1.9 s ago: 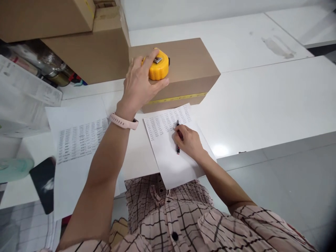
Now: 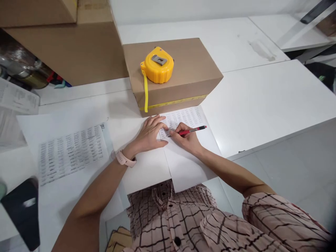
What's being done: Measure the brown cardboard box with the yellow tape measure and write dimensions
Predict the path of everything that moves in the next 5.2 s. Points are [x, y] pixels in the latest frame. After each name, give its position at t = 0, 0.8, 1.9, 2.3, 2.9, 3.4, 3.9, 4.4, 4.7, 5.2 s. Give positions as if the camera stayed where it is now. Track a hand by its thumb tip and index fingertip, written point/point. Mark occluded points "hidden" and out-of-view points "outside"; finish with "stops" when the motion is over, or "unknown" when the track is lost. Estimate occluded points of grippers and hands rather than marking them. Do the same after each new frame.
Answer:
red and black pen: [189, 131] [187, 133] [187, 133] [188, 133] [188, 133] [188, 133] [188, 133] [189, 133] [196, 134] [205, 134]
left hand: [164, 142]/[167, 131] [164, 134]/[166, 131] [164, 135]/[166, 131] [163, 134]/[166, 131] [164, 134]/[166, 130] [163, 134]/[166, 131] [163, 134]/[166, 131] [163, 134]/[166, 131] [163, 135]/[166, 131] [162, 131]/[164, 129]
right hand: [170, 131]/[178, 136] [170, 132]/[177, 137] [171, 132]/[178, 137] [172, 132]/[179, 137] [172, 131]/[179, 137] [171, 132]/[179, 137] [172, 132]/[179, 137] [172, 132]/[179, 137] [179, 127]/[183, 131] [212, 129]/[202, 122]

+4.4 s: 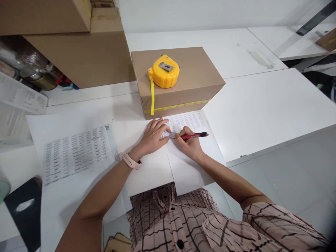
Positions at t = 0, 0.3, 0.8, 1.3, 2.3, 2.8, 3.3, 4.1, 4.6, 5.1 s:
yellow tape measure: [165, 72] [165, 72] [165, 72] [167, 66] [185, 92] [137, 78] [113, 71] [194, 119] [217, 129] [143, 134]
red and black pen: [193, 136] [199, 137] [210, 139] [214, 142] stops
left hand: [166, 137]/[170, 133] [166, 137]/[169, 134] [166, 134]/[167, 131] [179, 79]/[165, 53] [199, 66]/[187, 72] unknown
right hand: [175, 134]/[182, 140] [182, 130]/[186, 134] [214, 133]/[204, 126] [212, 132]/[205, 124] [205, 67]/[211, 76] [211, 57]/[215, 58] [202, 59]/[203, 73] [164, 29]/[173, 44] [164, 46]/[172, 49] unknown

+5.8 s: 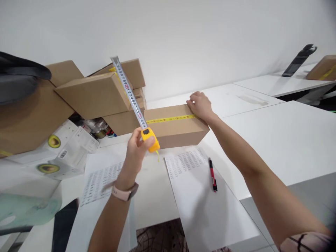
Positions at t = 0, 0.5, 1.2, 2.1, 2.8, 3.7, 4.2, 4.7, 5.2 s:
yellow tape measure: [150, 140] [180, 178] [190, 191] [189, 209] [192, 213] [168, 188] [157, 131] stops
red and black pen: [213, 174] [213, 174] [213, 174] [213, 174] [213, 174] [211, 173] [215, 179] [209, 177] [200, 172]
brown cardboard box with yellow tape strip: [176, 126] [172, 131] [172, 131] [175, 148] [170, 132] stops
left hand: [157, 138]/[152, 132] [182, 171]/[182, 165] [195, 188]/[192, 178] [197, 225]/[189, 192] [200, 230]/[191, 196] [183, 203]/[153, 167] [162, 137]/[157, 122] [180, 172]/[183, 167] [177, 176]/[183, 167]
right hand: [188, 101]/[188, 105] [181, 106]/[177, 104] [181, 109]/[173, 108] [187, 132]/[191, 122] [198, 136]/[194, 144] [203, 167]/[211, 169] [212, 171]/[207, 170] [200, 166]/[197, 172] [181, 169]/[189, 173]

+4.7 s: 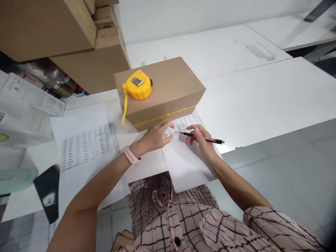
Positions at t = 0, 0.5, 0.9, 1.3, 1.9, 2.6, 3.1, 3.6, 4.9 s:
red and black pen: [202, 138] [193, 135] [189, 132] [189, 133] [188, 133] [190, 132] [189, 132] [190, 132] [197, 138]
left hand: [170, 135]/[174, 130] [166, 139]/[173, 130] stops
right hand: [194, 128]/[188, 134] [172, 132]/[179, 135] [171, 130]/[179, 134] [170, 130]/[179, 135] [171, 131]/[179, 135] [173, 130]/[180, 135] [173, 130]/[180, 135] [173, 129]/[180, 135] [194, 134]/[189, 130]

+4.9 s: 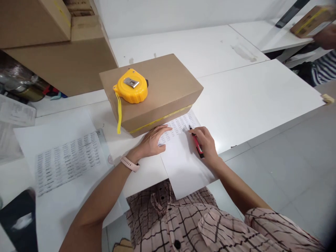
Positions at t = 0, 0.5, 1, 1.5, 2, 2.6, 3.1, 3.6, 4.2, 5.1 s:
yellow tape measure: [132, 87] [132, 87] [134, 86] [191, 122] [82, 100] [82, 101] [130, 169] [194, 143] [176, 167] [141, 141]
brown cardboard box with yellow tape strip: [151, 93] [151, 93] [151, 93] [151, 93] [151, 93] [151, 93] [151, 93] [151, 93] [151, 93] [153, 82]
left hand: [162, 144]/[172, 130] [165, 135]/[169, 129] [147, 96]/[136, 75] [214, 136]/[200, 106] [81, 92]/[77, 80] [75, 95]/[81, 89] [140, 174]/[140, 132] [201, 132]/[190, 127] [189, 169]/[171, 141] [157, 144]/[138, 121]
right hand: [192, 137]/[187, 134] [204, 137]/[193, 130] [201, 136]/[193, 133] [225, 110]/[203, 106] [201, 42]/[207, 53] [174, 65]/[178, 77] [171, 35]/[177, 53] [127, 60]/[141, 67] [158, 8]/[153, 37] [163, 31]/[160, 45]

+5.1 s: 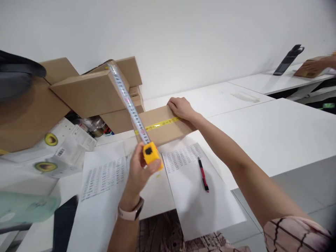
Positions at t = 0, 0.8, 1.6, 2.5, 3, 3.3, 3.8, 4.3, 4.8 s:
yellow tape measure: [152, 156] [185, 172] [182, 195] [187, 200] [157, 175] [158, 172] [156, 173] stops
red and black pen: [203, 174] [203, 174] [203, 174] [203, 174] [202, 173] [201, 175] [197, 161] [197, 162] [197, 163]
brown cardboard box with yellow tape strip: [165, 125] [161, 124] [161, 135] [161, 131] stops
left hand: [160, 158]/[153, 146] [193, 172]/[187, 162] [192, 205]/[183, 182] [196, 215]/[175, 176] [164, 181]/[149, 162] [161, 176]/[156, 161] [192, 189]/[186, 174] stops
right hand: [171, 102]/[170, 106] [166, 103]/[160, 104] [165, 119]/[168, 113] [191, 161]/[196, 165] [197, 168]/[199, 165] [200, 168]/[195, 165] [186, 157]/[189, 161] [182, 160]/[189, 163] [183, 162]/[190, 166]

